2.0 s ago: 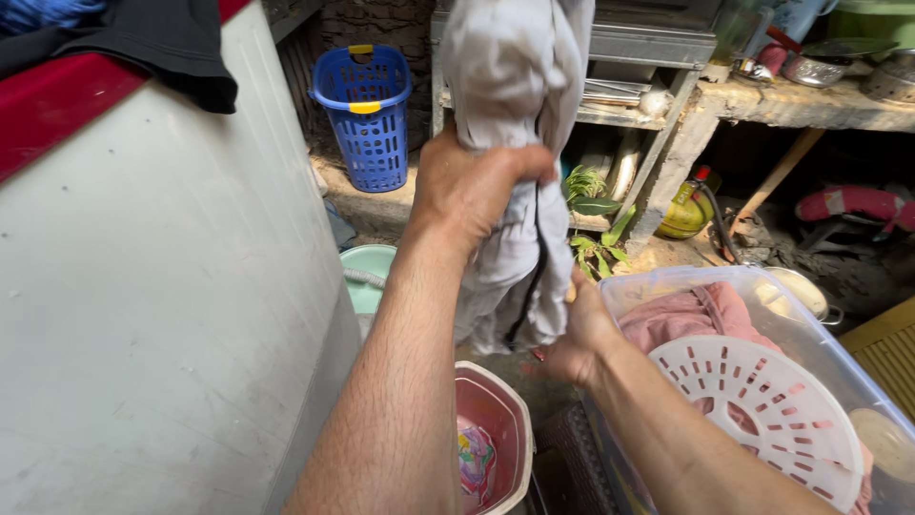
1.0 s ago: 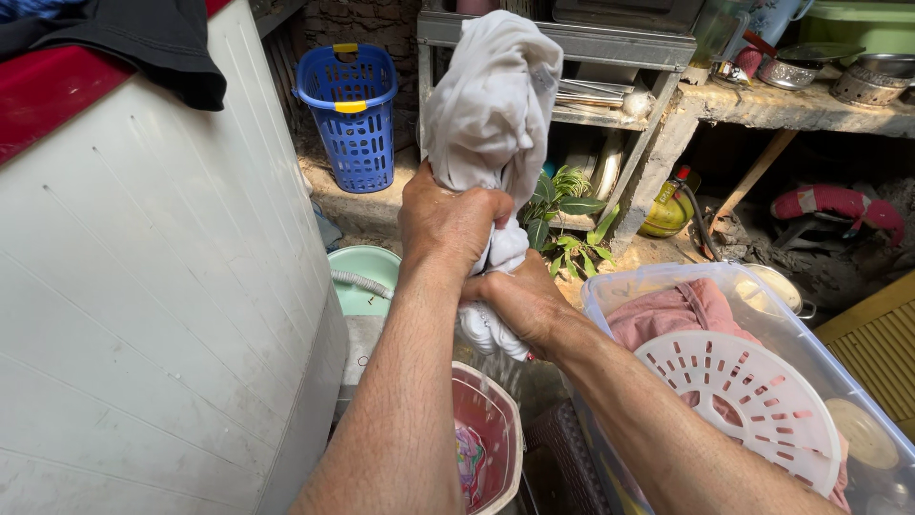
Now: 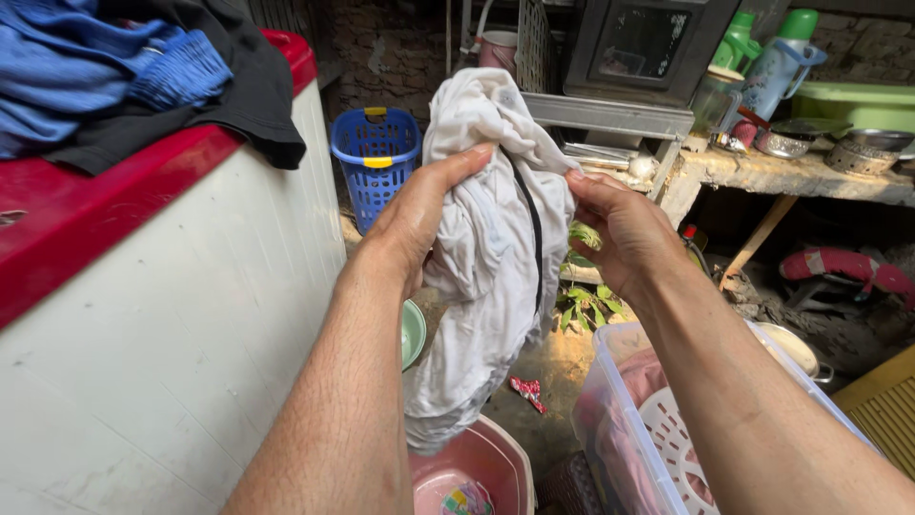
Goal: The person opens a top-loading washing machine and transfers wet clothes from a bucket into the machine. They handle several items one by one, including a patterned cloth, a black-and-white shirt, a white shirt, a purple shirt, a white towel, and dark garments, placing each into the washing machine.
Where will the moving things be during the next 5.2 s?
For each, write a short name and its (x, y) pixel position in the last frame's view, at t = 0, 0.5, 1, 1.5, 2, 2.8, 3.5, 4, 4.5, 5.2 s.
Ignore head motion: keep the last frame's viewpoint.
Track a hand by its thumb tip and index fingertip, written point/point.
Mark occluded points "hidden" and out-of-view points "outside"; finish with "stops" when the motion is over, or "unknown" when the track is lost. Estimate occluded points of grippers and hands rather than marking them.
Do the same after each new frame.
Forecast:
white shirt with black trim: (486, 243) (501, 197) (533, 220) (510, 141) (231, 7) outside stops
small multicolored towel: (466, 501) (466, 501) (466, 501) (466, 501) (466, 501) (466, 501) (466, 501) (466, 501) (421, 506) (427, 499)
left hand: (484, 153)/(498, 176) (433, 91)/(430, 90) (545, 133)/(554, 149) outside outside unknown
right hand: (573, 178)/(568, 178) (636, 122)/(633, 126) (589, 68)/(580, 43) (530, 232)/(505, 236) outside outside (451, 355)/(444, 359) outside outside (452, 505)/(452, 501)

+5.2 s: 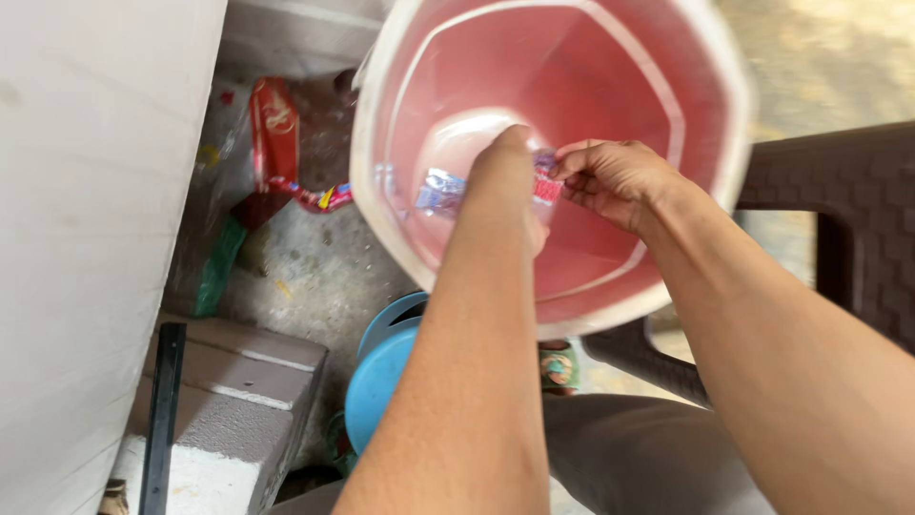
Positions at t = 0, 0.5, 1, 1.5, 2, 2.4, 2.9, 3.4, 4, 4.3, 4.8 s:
left hand: (521, 130)/(537, 148) outside unknown

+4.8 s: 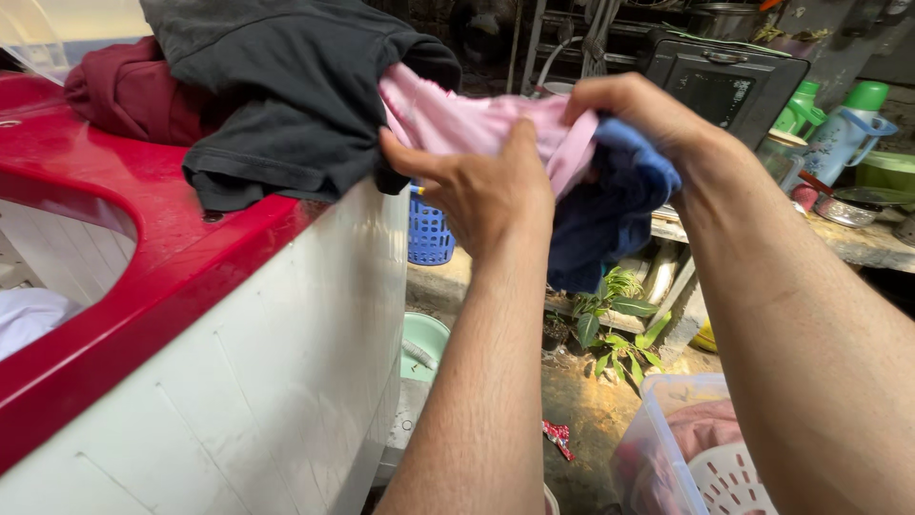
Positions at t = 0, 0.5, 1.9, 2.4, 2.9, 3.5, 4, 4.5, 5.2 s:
bunch of pink and blue clothes: (572, 164) (571, 277) hidden hidden hidden outside hidden hidden hidden
black shirt: (293, 93) (293, 93) (363, 121) (498, 239) (555, 275) (537, 363) outside outside hidden
left hand: (505, 130)/(368, 139) (533, 248)/(451, 222) (262, 64)/(243, 110) (550, 186)/(549, 191) (487, 155)/(452, 120) (550, 269)/(521, 257) (517, 284)/(514, 280) (457, 180)/(471, 163) (237, 115)/(222, 99)
right hand: (569, 119)/(566, 137) (552, 244)/(570, 268) (450, 89)/(434, 108) (514, 156)/(495, 174) (654, 112)/(642, 124) (613, 235)/(625, 237) (570, 279)/(555, 286) (512, 194)/(498, 202) (316, 104)/(312, 107)

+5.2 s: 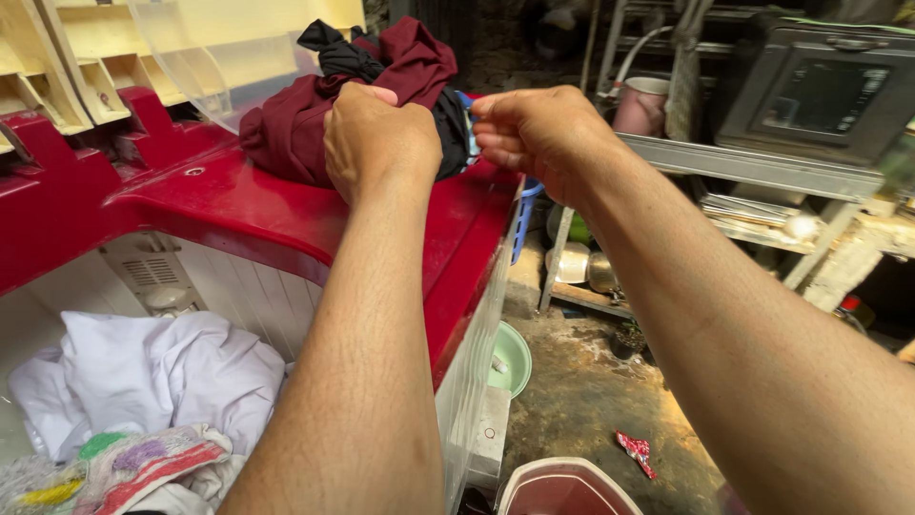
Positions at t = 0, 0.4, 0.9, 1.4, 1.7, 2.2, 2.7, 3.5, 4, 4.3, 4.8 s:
blue patterned garment: (467, 129) (467, 129) (467, 129) (467, 129) (467, 129) (467, 129) (489, 92) (557, 88) (726, 165) (780, 190) (741, 330)
maroon garment: (322, 114) (344, 128) (357, 193) (381, 224) (302, 314) stops
dark gray garment: (393, 79) (393, 79) (393, 79) (398, 128) (420, 127) (374, 197) (290, 193) (307, 185) (337, 178) (417, 197) (417, 197)
left hand: (405, 123)/(389, 105) (389, 179)/(388, 151) (373, 157)/(318, 166) (292, 173)/(265, 144) (388, 144)/(371, 127) (311, 189)/(247, 146) (444, 146)/(426, 97) (521, 113)/(459, 98) (596, 120)/(579, 103) (651, 198)/(632, 189) (673, 270)/(663, 285)
right hand: (486, 110)/(476, 111) (414, 134)/(441, 57) (413, 186)/(410, 191) (437, 155)/(456, 160) (462, 107)/(435, 102) (453, 180)/(454, 146) (529, 19)/(521, 31) (615, 39)/(572, 52) (756, 54)/(718, 64) (784, 103)/(755, 116) (765, 283)/(747, 300)

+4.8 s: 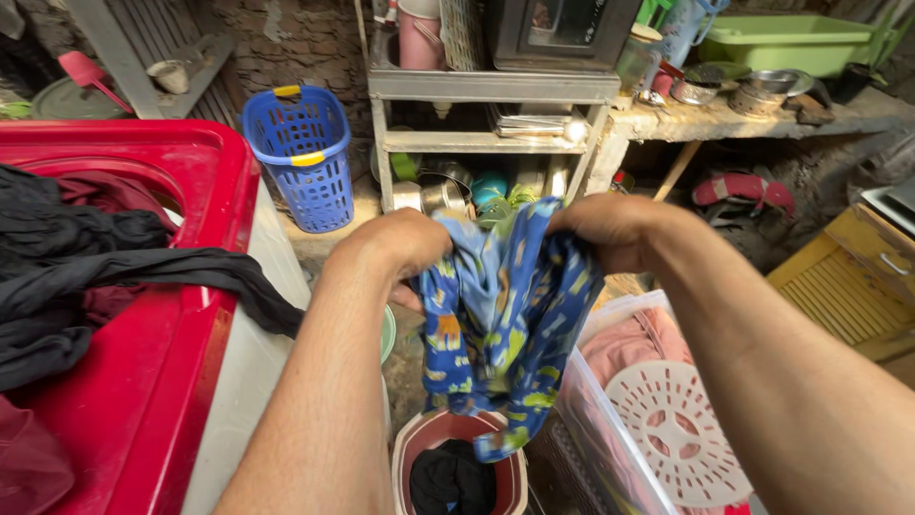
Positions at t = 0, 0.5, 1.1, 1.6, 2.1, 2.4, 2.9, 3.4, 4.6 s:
blue patterned garment: (500, 315) (499, 371) (386, 503) hidden hidden hidden hidden hidden hidden
maroon garment: (29, 458) (29, 458) (29, 458) (29, 458) outside (41, 408) outside stops
dark gray garment: (71, 272) (71, 272) (71, 272) (72, 220) (173, 178) (176, 153) outside (48, 333) outside
left hand: (446, 249)/(446, 264) (488, 317)/(463, 302) outside outside outside outside outside outside (166, 230)/(182, 207)
right hand: (534, 231)/(525, 251) (530, 312)/(522, 286) (205, 273)/(186, 224) outside (242, 75)/(193, 94) (262, 29)/(212, 43) outside (134, 272)/(150, 220) (174, 156)/(226, 166)

